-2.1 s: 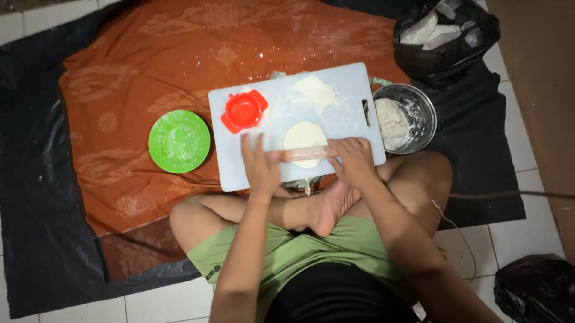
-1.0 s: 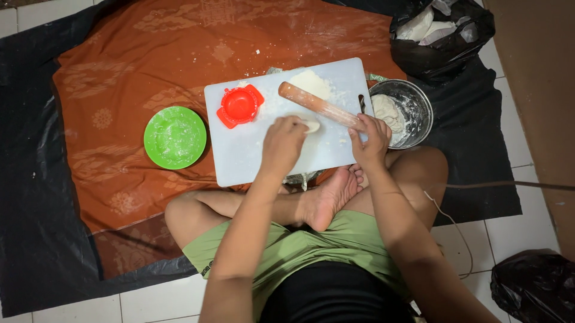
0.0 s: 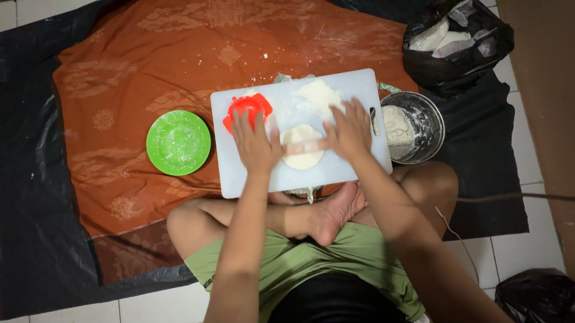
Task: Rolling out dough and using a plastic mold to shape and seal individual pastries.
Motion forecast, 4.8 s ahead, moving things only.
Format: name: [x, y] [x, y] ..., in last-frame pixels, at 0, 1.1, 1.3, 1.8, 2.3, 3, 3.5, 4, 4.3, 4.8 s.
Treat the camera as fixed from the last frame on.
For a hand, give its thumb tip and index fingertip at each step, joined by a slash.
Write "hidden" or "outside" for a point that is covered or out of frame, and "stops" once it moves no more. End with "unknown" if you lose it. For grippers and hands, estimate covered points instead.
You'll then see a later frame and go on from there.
wooden rolling pin: [304, 146] [304, 136] [307, 127] [312, 155] [327, 93] [325, 103] [331, 99] stops
red plastic pastry mold: [247, 111] [247, 111] [247, 111] [247, 111] [247, 111] [247, 111] [247, 111] [244, 123] [308, 146] [330, 141]
round dough wrapper: [302, 147] [302, 147] [302, 147] [302, 147] [306, 145] [308, 146] [335, 155] [344, 154] [355, 152] [308, 149]
left hand: [279, 128]/[261, 114] [288, 117]/[267, 97] [283, 102]/[267, 86] [293, 157]/[282, 140] [309, 151]/[291, 129] [299, 137]/[297, 135] [324, 147]/[323, 146] [238, 135]/[226, 127] [297, 151]/[287, 142] [277, 141]/[297, 133]
right hand: [325, 123]/[331, 108] [319, 107]/[329, 93] [324, 88]/[332, 77] [336, 161]/[333, 147] [349, 110]/[355, 97] [351, 117]/[356, 100] [372, 134]/[336, 132] [376, 132]/[344, 131] [390, 136]/[361, 131] [323, 145]/[326, 123]

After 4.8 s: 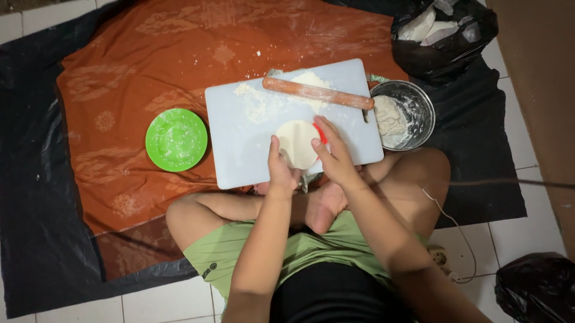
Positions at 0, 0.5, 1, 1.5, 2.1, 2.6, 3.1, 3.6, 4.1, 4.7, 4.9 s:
red plastic pastry mold: [319, 135] [306, 150] [294, 162] [294, 158] [293, 167] [308, 146] stops
round dough wrapper: [297, 144] [304, 143] [305, 143] [306, 141] [308, 151] [311, 154] [311, 156] [311, 158] [310, 156] [309, 154] [309, 151]
left hand: [269, 138]/[288, 130] [293, 141]/[289, 136] [284, 147]/[279, 144] [277, 145]/[273, 144] [289, 146]/[282, 152] [307, 153]/[294, 139] [306, 153]/[301, 143] [307, 148]/[302, 143] [304, 146]/[298, 141] [302, 147]/[295, 144] [307, 153]/[293, 143]
right hand: [313, 139]/[316, 118] [320, 142]/[327, 127] [323, 138]/[329, 127] [300, 173]/[300, 144] [306, 171]/[300, 165] [316, 149]/[322, 128] [311, 146]/[316, 127] [315, 149]/[318, 125] stops

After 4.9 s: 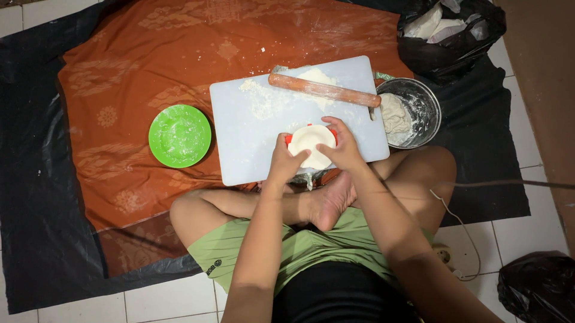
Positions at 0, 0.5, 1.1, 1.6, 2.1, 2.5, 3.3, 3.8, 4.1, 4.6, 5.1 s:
right hand: [317, 148]/[323, 118] [318, 156]/[325, 117] [318, 143]/[325, 123] [316, 139]/[325, 136] [319, 148]/[319, 132] [318, 142]/[326, 140] [323, 143]/[331, 124] [318, 148]/[323, 127] [316, 148]/[321, 130] [320, 146]/[321, 129] [320, 147]/[324, 123]

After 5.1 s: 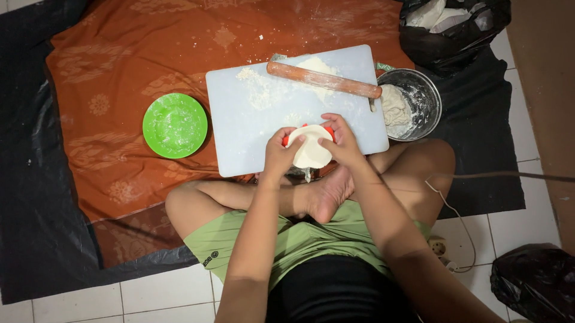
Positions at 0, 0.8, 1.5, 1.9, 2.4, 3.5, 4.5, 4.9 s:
red plastic pastry mold: [308, 140] [310, 133] [307, 137] [310, 140] [322, 142] [313, 139] [338, 145] [318, 142]
round dough wrapper: [310, 146] [310, 135] [312, 137] [310, 124] [323, 132] [316, 133] [342, 139] [325, 135]
left hand: [303, 136]/[298, 133] [310, 144]/[292, 121] [270, 133]/[281, 123] [316, 147]/[304, 125] [329, 147]/[318, 134] [326, 145]/[316, 135] [348, 150]/[339, 143] [331, 145]/[324, 138]
right hand: [318, 140]/[323, 115] [318, 145]/[324, 110] [326, 135]/[328, 109] [333, 124]/[320, 102] [357, 110]/[332, 127] [327, 136]/[324, 128] [380, 113]/[350, 134] [329, 139]/[329, 134]

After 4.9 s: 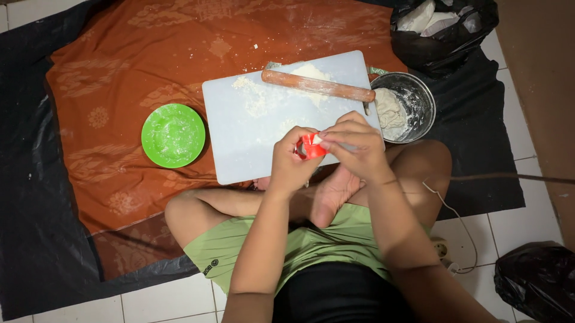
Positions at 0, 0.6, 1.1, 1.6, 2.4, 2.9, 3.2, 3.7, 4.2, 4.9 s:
red plastic pastry mold: [311, 146] [311, 112] [300, 119] [276, 121] [310, 129] [300, 128] [299, 136] [294, 150] stops
round dough wrapper: [317, 140] hidden hidden hidden [290, 129] [261, 137] [190, 140] [190, 138] [178, 142] [174, 151]
green plastic plate: [173, 135] [173, 135] [173, 135] [173, 135] [173, 135] [173, 135] [173, 135] [173, 135] [173, 135] [196, 143]
small dough scrap: hidden [340, 113] [330, 131] [341, 128] [349, 130] stops
left hand: [324, 150]/[316, 143] [308, 113]/[294, 107] [292, 115]/[285, 108] [265, 114]/[260, 109] [283, 134]/[265, 119] [259, 128]/[259, 123] [190, 128]/[190, 130] [208, 146]/[201, 146] [196, 138]/[191, 142] [168, 151]/[165, 152]
right hand: [321, 143]/[321, 138] [334, 124]/[335, 105] [316, 140]/[318, 123] [331, 136]/[339, 111] [322, 130]/[323, 131] [324, 129]/[325, 130] [326, 132]/[327, 135] [321, 142]/[322, 143] [324, 141]/[325, 142] [325, 142]/[327, 142]

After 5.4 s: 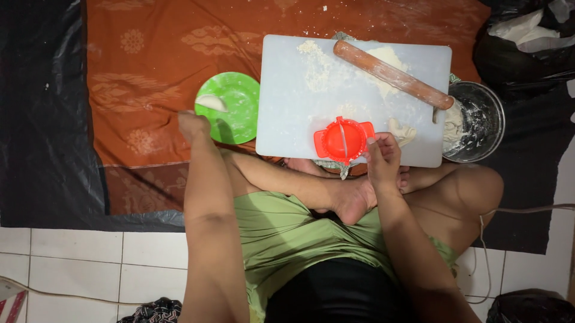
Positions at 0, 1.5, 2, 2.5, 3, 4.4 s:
red plastic pastry mold: [344, 140] [342, 138] [283, 72] [297, 69] stops
small dough scrap: [402, 132] [402, 132] [382, 132] [381, 137] [386, 129] [386, 129]
left hand: [198, 117]/[195, 115] [332, 126]/[332, 114] [285, 89]/[272, 75] [391, 153]/[385, 126] [393, 137]/[394, 128] [393, 138]/[392, 131]
right hand: [371, 139]/[372, 140] [367, 134]/[367, 135] [382, 150]/[388, 128] [461, 119]/[472, 111] [434, 139]/[454, 121] [448, 124]/[458, 119]

